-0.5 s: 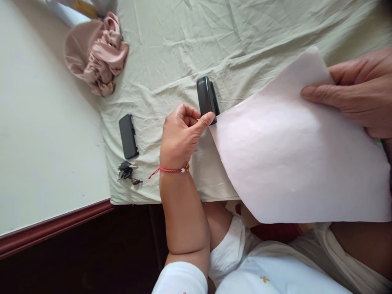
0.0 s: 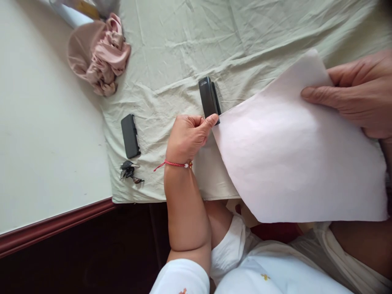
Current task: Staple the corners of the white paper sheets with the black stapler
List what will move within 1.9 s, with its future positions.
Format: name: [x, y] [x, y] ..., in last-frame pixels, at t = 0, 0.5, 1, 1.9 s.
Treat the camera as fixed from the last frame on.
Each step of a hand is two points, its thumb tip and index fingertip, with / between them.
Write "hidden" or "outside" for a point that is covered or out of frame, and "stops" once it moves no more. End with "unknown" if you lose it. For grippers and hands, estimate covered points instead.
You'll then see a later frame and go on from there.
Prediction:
left hand: [223, 113]/[204, 138] [217, 100]/[204, 127] [220, 100]/[210, 124] [243, 140]/[234, 144]

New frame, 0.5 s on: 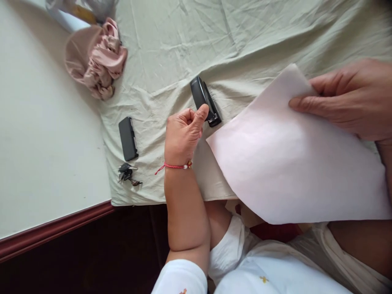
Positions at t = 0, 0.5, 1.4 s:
left hand: [209, 101]/[198, 128] [212, 100]/[204, 125] [236, 140]/[228, 144]
right hand: [291, 104]/[291, 106] [288, 111]/[282, 117] [282, 116]/[271, 121]

